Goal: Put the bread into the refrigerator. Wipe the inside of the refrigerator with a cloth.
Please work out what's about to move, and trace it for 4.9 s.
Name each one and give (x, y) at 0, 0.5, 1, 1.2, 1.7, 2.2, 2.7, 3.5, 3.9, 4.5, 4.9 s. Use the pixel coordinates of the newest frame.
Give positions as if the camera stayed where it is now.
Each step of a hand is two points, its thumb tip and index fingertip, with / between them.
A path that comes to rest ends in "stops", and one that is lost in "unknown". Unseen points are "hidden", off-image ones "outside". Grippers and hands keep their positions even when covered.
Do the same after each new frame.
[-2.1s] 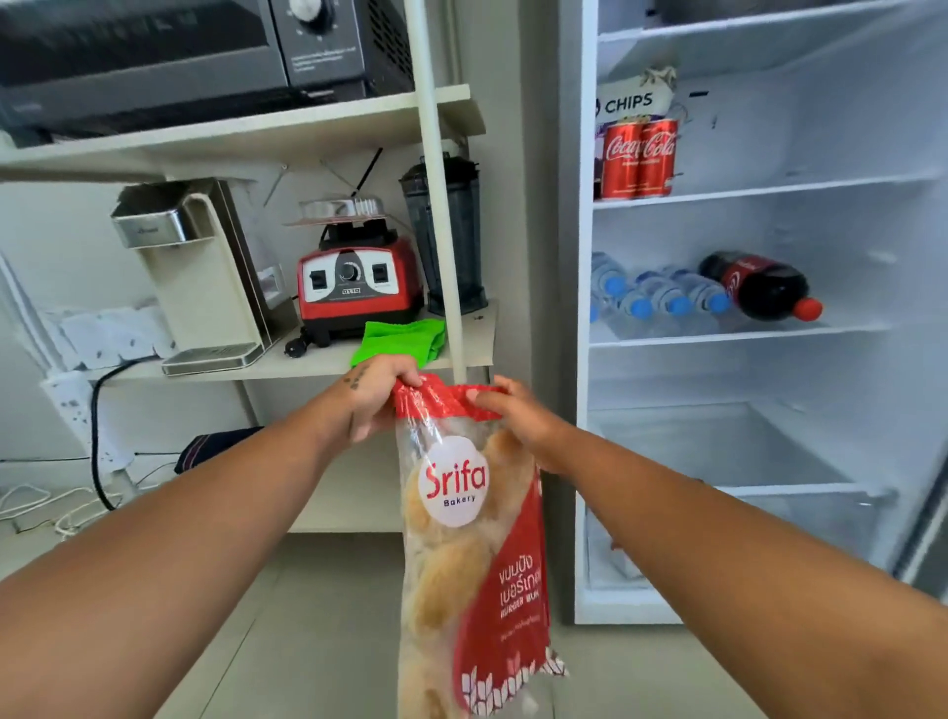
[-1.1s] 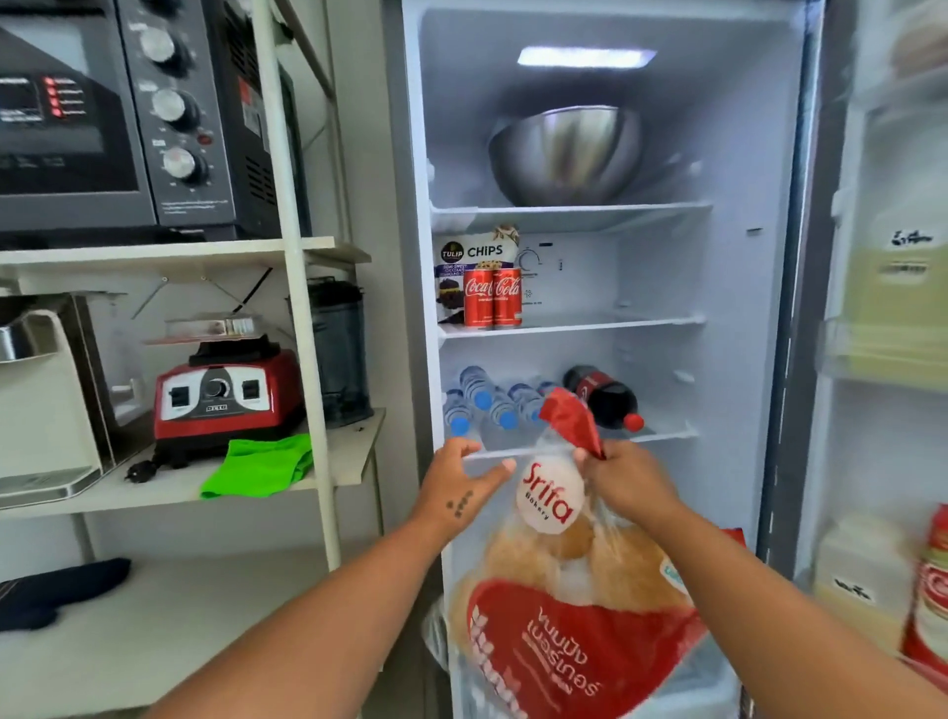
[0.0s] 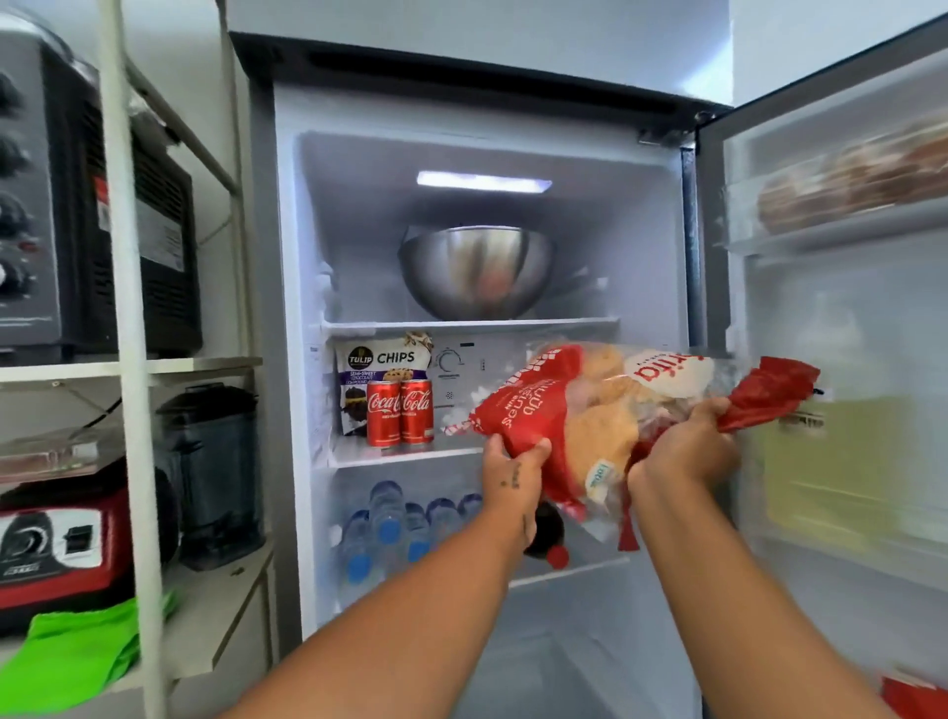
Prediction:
red and clear bag of burger buns: (600, 415) (553, 437) (517, 409) (504, 416) (496, 424) (507, 425) stops
green cloth: (71, 652) (71, 652) (71, 652) (71, 652) (71, 652) (71, 652) (89, 644) (144, 605) (174, 605) (329, 682) (457, 637)
left hand: (551, 442)/(535, 431) (479, 419)/(459, 399) (412, 452)/(412, 458) (409, 449)/(404, 457) (405, 458)/(410, 452) (373, 534)/(382, 529) (37, 693)/(60, 649) (57, 642)/(62, 619) (130, 560)/(141, 560) (327, 600)/(329, 613) (354, 575)/(353, 556)
right hand: (716, 395)/(684, 395) (559, 395)/(571, 416) (518, 391)/(540, 405) (499, 397)/(519, 408) (493, 399)/(503, 408) (447, 461)/(440, 458) (230, 503)/(259, 482) (280, 542)/(285, 474) (235, 630)/(272, 528) (333, 677)/(330, 650) (477, 637)/(466, 624)

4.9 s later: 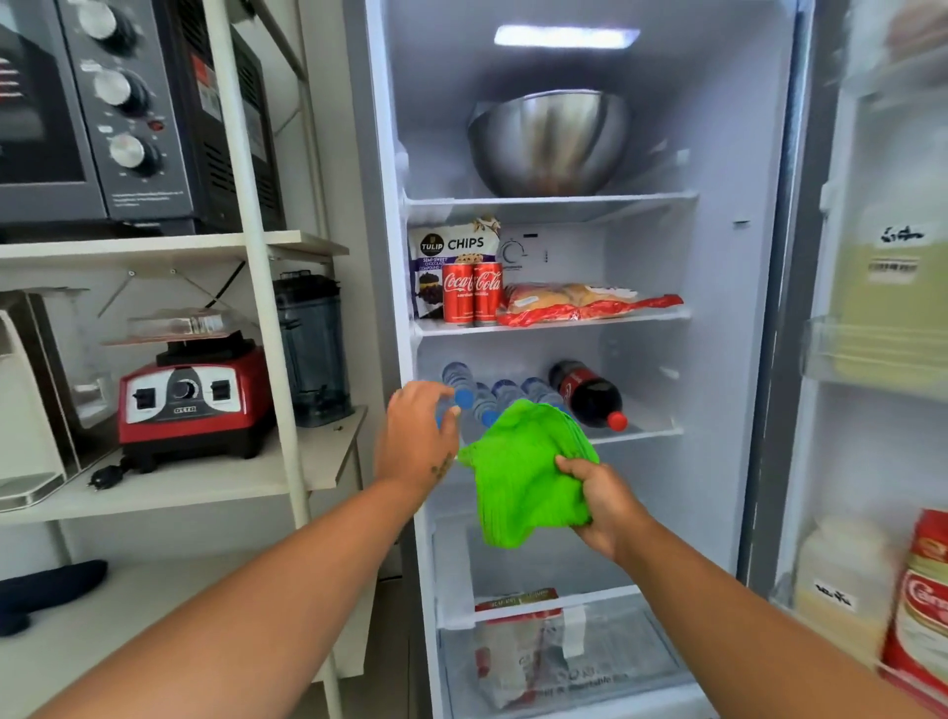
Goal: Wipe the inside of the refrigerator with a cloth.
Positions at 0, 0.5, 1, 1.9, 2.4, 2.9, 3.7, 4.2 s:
green cloth: (530, 471) (556, 400) (494, 591) (525, 545) (522, 540) (491, 504) (649, 525) (535, 577)
left hand: (451, 408)/(449, 395) (419, 368)/(372, 324) (428, 458)/(393, 431) (467, 606)/(476, 557) (476, 565)/(457, 539) (476, 557)/(459, 534) (474, 557)/(459, 540) (474, 527)/(456, 527)
right hand: (552, 463)/(541, 456) (553, 432)/(571, 388) (483, 599)/(470, 589) (504, 565)/(501, 545) (507, 560)/(497, 541) (472, 518)/(472, 507) (651, 539)/(643, 525) (525, 595)/(520, 577)

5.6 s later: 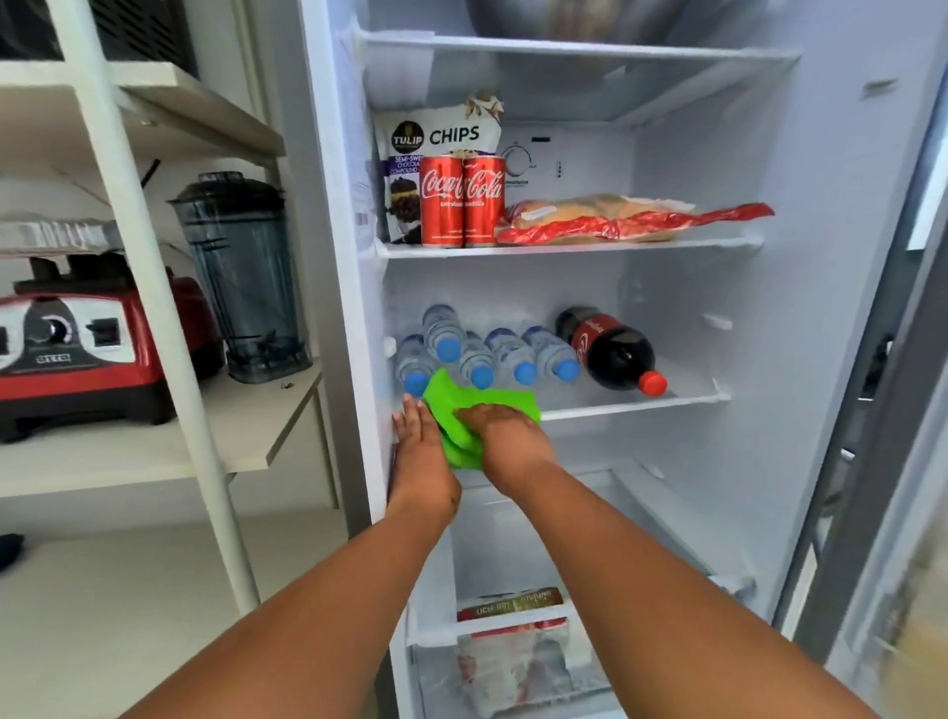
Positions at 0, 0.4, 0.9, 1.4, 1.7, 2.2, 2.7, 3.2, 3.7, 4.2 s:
green cloth: (474, 415) (581, 405) (680, 394) (521, 407) (518, 424) (501, 584) (669, 513) (563, 471) (488, 550) outside
large Coca-Cola bottle: (607, 350) (607, 350) (656, 343) (620, 344) stops
left hand: (432, 473)/(412, 398) (445, 474)/(425, 406) (457, 475)/(429, 406) (457, 477)/(428, 409) (443, 510)/(415, 431) (451, 585)/(422, 528) (469, 596)/(437, 552) (464, 554)/(446, 528) (461, 571)/(432, 528) (404, 655)/(424, 633)
right hand: (477, 441)/(459, 411) (581, 433)/(576, 404) (694, 411)/(667, 407) (524, 435)/(505, 418) (538, 452)/(510, 431) (489, 621)/(472, 607) (644, 523)/(654, 527) (554, 490)/(550, 479) (496, 579)/(470, 563) (523, 680)/(496, 694)

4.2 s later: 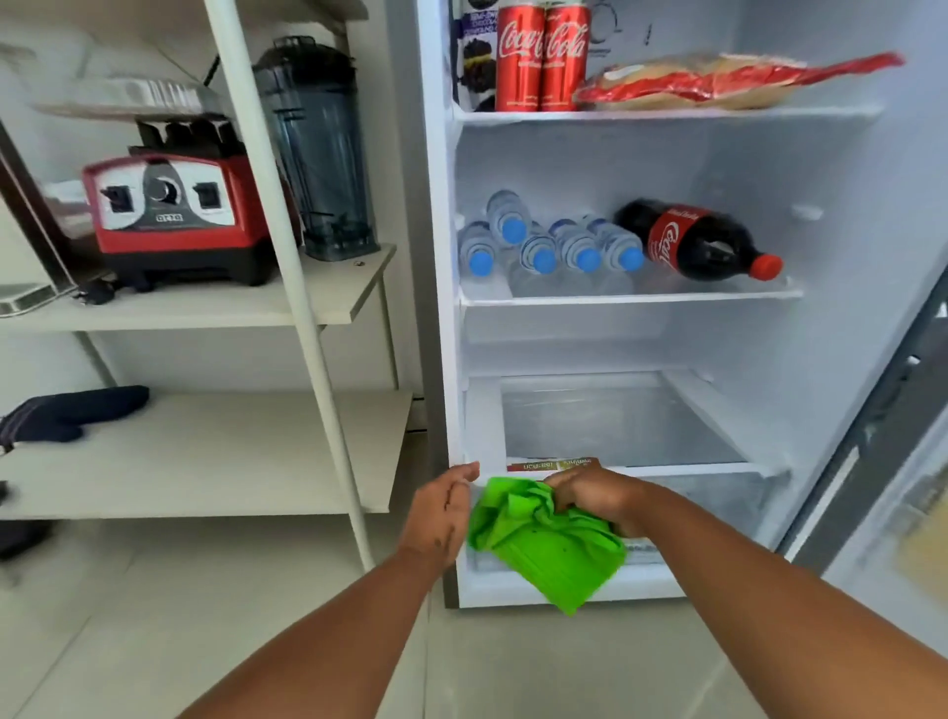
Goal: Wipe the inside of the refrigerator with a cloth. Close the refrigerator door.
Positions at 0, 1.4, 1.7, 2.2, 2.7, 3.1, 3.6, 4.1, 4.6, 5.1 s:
green cloth: (548, 540) (208, 293) (250, 332) (290, 289) (267, 300) (282, 304) stops
left hand: (463, 482)/(479, 471) (128, 261)/(123, 244) (202, 304)/(210, 302) (239, 294)/(253, 286) (196, 280)/(208, 283) (206, 228)/(220, 220) (456, 101)/(380, 70) outside unknown
right hand: (562, 510)/(540, 513) (223, 265)/(220, 262) (241, 304)/(239, 302) (261, 313)/(266, 307) (250, 293)/(243, 287) (342, 248)/(343, 243) (587, 144)/(592, 137) outside unknown

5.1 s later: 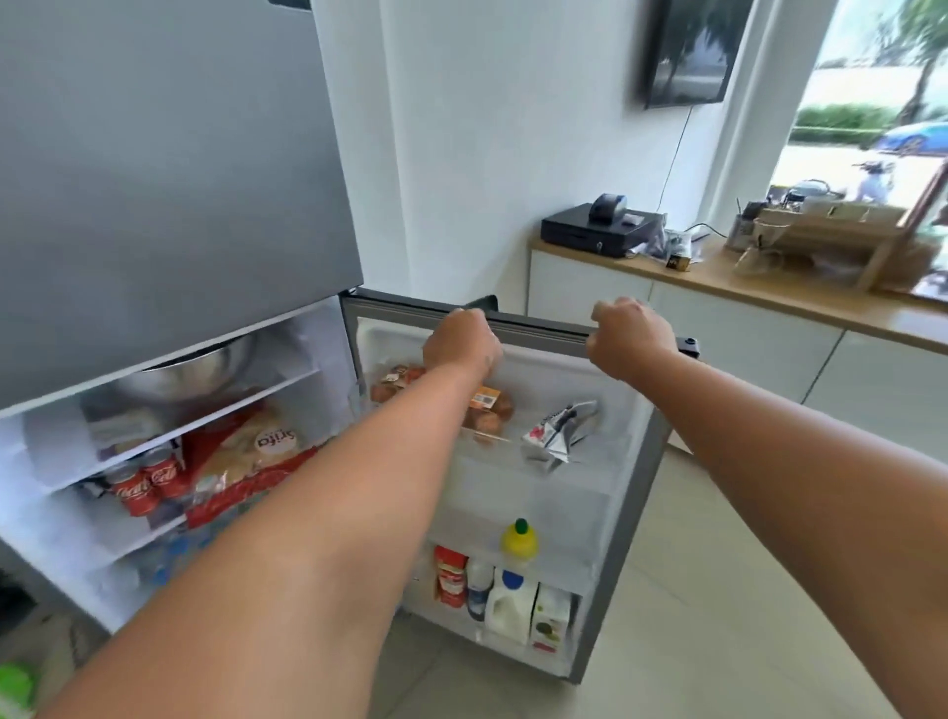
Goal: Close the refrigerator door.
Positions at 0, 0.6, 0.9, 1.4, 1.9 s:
grey lower refrigerator door: (511, 482) (511, 501) (474, 547) (364, 601) (293, 559)
left hand: (478, 333)/(480, 333) (547, 361)/(555, 342) (472, 422)/(492, 389) (283, 541)/(274, 491) outside
right hand: (603, 329)/(602, 319) (647, 359)/(656, 373) (598, 431)/(580, 443) (341, 441)/(295, 429) (157, 474)/(151, 435)

